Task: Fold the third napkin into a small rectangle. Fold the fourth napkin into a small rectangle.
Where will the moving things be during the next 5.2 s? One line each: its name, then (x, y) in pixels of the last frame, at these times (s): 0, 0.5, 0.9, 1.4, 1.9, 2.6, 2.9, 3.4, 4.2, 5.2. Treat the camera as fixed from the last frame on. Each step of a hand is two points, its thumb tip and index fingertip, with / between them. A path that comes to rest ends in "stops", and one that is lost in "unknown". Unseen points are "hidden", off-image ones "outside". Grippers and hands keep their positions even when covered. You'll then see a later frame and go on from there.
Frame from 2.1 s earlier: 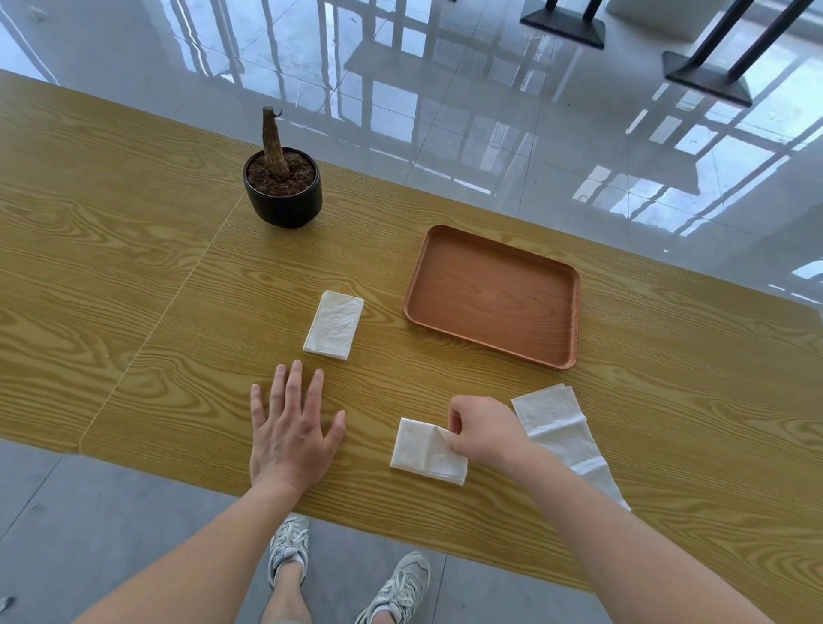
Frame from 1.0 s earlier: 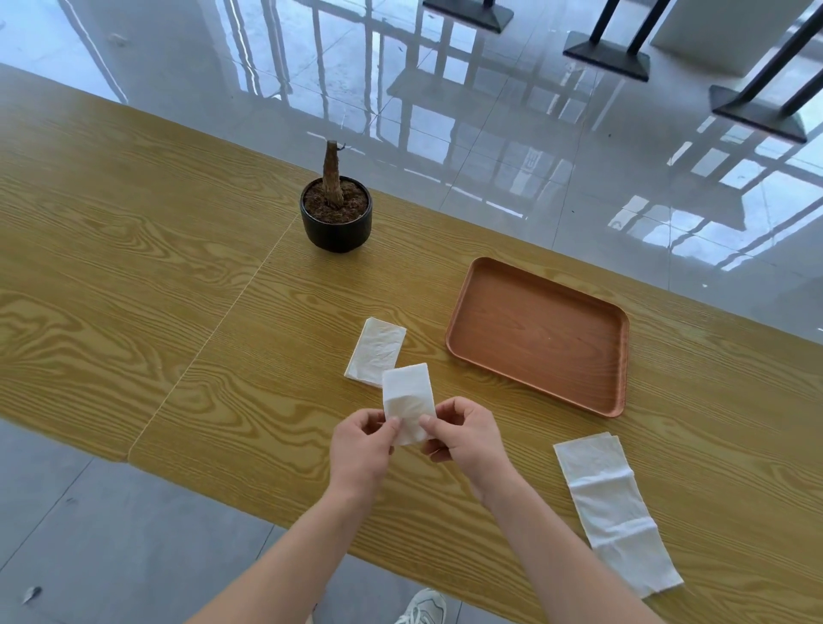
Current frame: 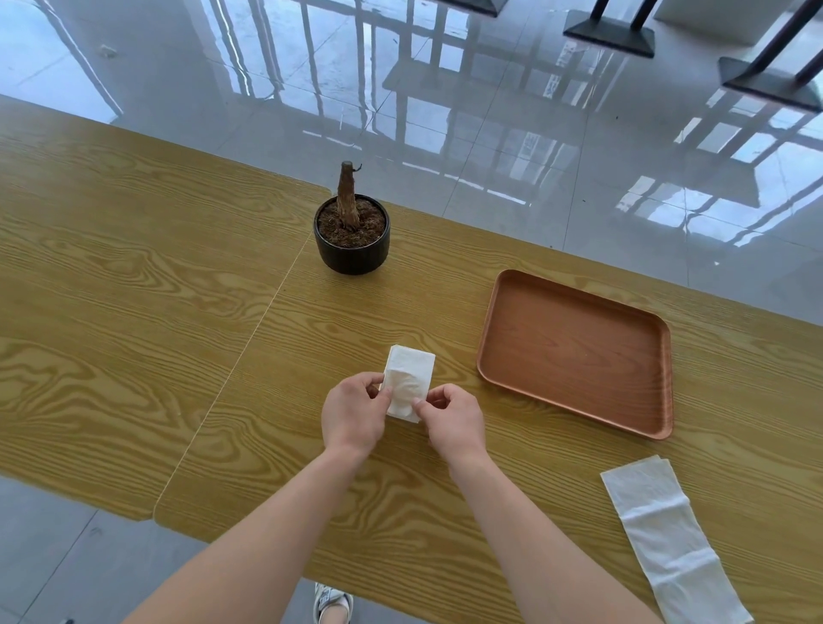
white paper napkin: (671, 543) (671, 543) (671, 543) (671, 543) (671, 543) (660, 538) (617, 528) (523, 512) (515, 507) (523, 506)
left hand: (390, 384)/(391, 383) (384, 381)/(379, 373) (384, 382)/(379, 373) (450, 467)/(460, 450) (610, 501)/(627, 496) (599, 508)/(598, 509) (567, 496)/(566, 500) (488, 447)/(477, 454) (472, 523)/(484, 497) outside/(541, 560)
right hand: (413, 398)/(421, 405) (423, 400)/(427, 402) (424, 400)/(426, 405) (578, 504)/(578, 499) outside/(690, 606) (698, 621)/(700, 617) (678, 555)/(676, 561) (597, 478)/(589, 496) (555, 533)/(556, 514) (558, 588)/(558, 534)

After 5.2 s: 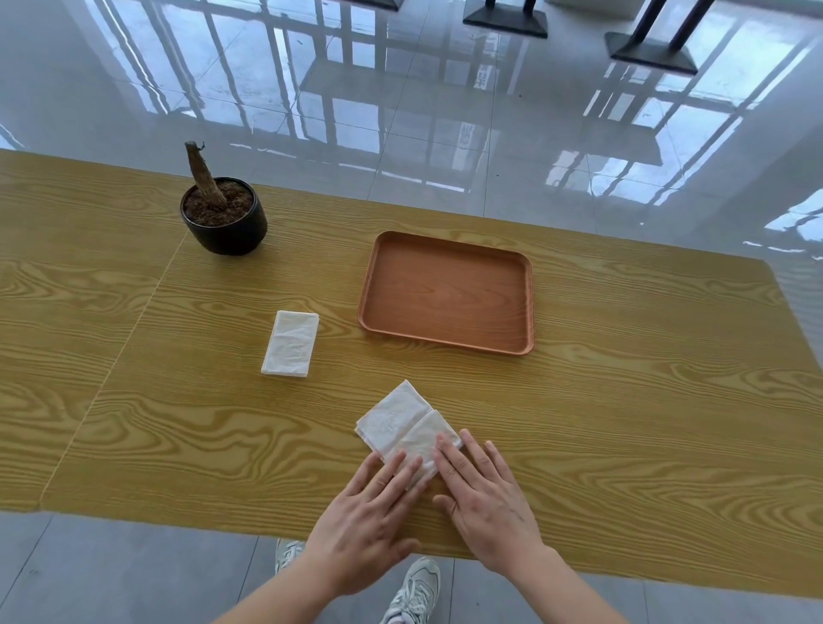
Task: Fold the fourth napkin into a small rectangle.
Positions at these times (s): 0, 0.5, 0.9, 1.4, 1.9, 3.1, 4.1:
white paper napkin: (409, 432) (416, 436) (412, 434) (415, 435) (413, 436) (413, 456) (416, 460)
left hand: (420, 539)/(422, 472) (394, 500)/(397, 471) (390, 497)/(393, 457) (399, 479)/(397, 439) (395, 472)/(397, 431) (374, 464)/(384, 460) (408, 503)/(396, 436)
right hand: (439, 492)/(440, 449) (442, 497)/(443, 463) (439, 496)/(444, 451) (445, 422)/(445, 395) (429, 408)/(433, 392) (449, 479)/(436, 457) (407, 517)/(434, 447)

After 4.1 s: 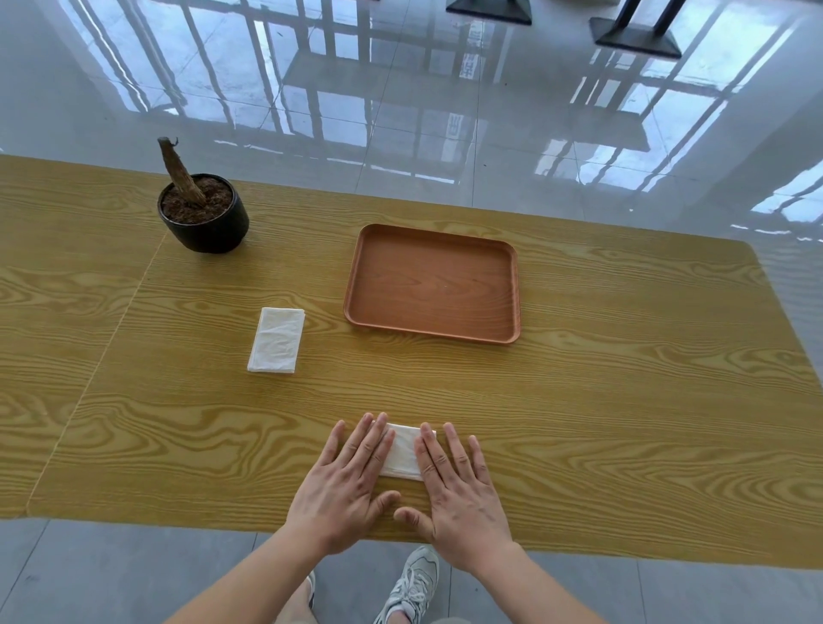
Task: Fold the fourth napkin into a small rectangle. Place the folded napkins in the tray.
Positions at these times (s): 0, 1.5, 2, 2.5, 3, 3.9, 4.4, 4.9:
white paper napkin: (405, 452) (396, 452) (399, 453) (389, 455) (319, 401) (283, 338) stops
left hand: (399, 494)/(385, 429) (372, 456)/(360, 414) (378, 463)/(370, 420) (370, 483)/(353, 429) (340, 420)/(334, 414) (263, 348)/(262, 346) (260, 341)/(262, 345) (254, 346)/(250, 340)
right hand: (397, 508)/(423, 438) (430, 449)/(434, 418) (429, 447)/(429, 442) (422, 450)/(418, 446) (342, 417)/(352, 413) (302, 342)/(301, 347) stops

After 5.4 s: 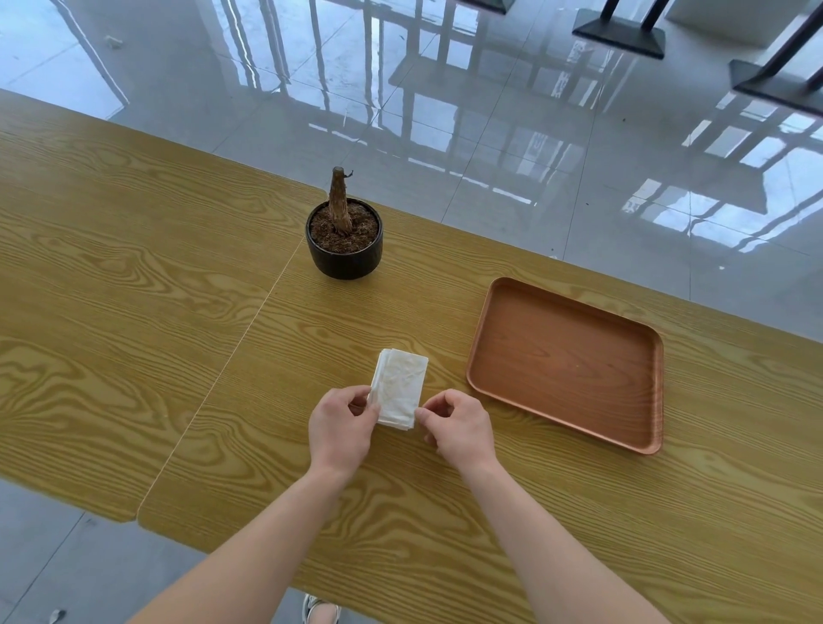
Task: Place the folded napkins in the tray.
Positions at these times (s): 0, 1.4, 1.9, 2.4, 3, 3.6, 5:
stack of folded white napkins: hidden (391, 390) (386, 389) (393, 387) (401, 384) (415, 390) (551, 378)
left hand: (377, 400)/(371, 388) (381, 422)/(374, 434) (369, 404)/(363, 412) (371, 396)/(354, 405) (379, 401)/(371, 404) (385, 396)/(378, 398) (524, 373)/(519, 375)
right hand: (415, 408)/(423, 413) (407, 366)/(414, 359) (410, 371)/(424, 372) (417, 386)/(422, 391) (422, 386)/(430, 392) (432, 396)/(442, 409) (570, 385)/(579, 401)

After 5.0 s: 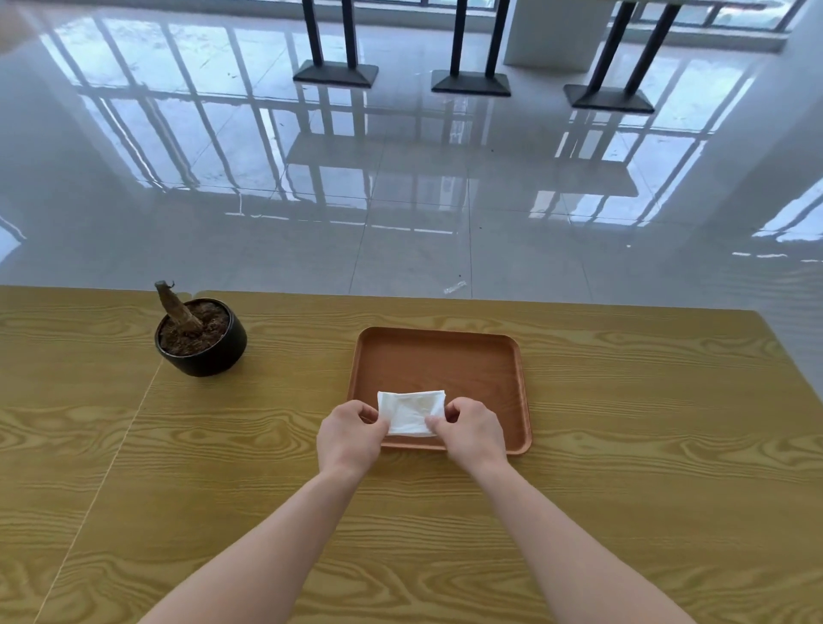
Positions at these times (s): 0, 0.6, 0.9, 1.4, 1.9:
stack of folded white napkins: (411, 413) (399, 378) (399, 379) (397, 368) (397, 350)
left hand: (386, 417)/(381, 420) (376, 378)/(369, 380) (380, 402)/(372, 378) (364, 387)/(364, 390) (362, 369)/(363, 371)
right hand: (430, 414)/(442, 427) (413, 379)/(425, 389) (413, 399)/(432, 389) (421, 385)/(431, 382) (418, 367)/(428, 364)

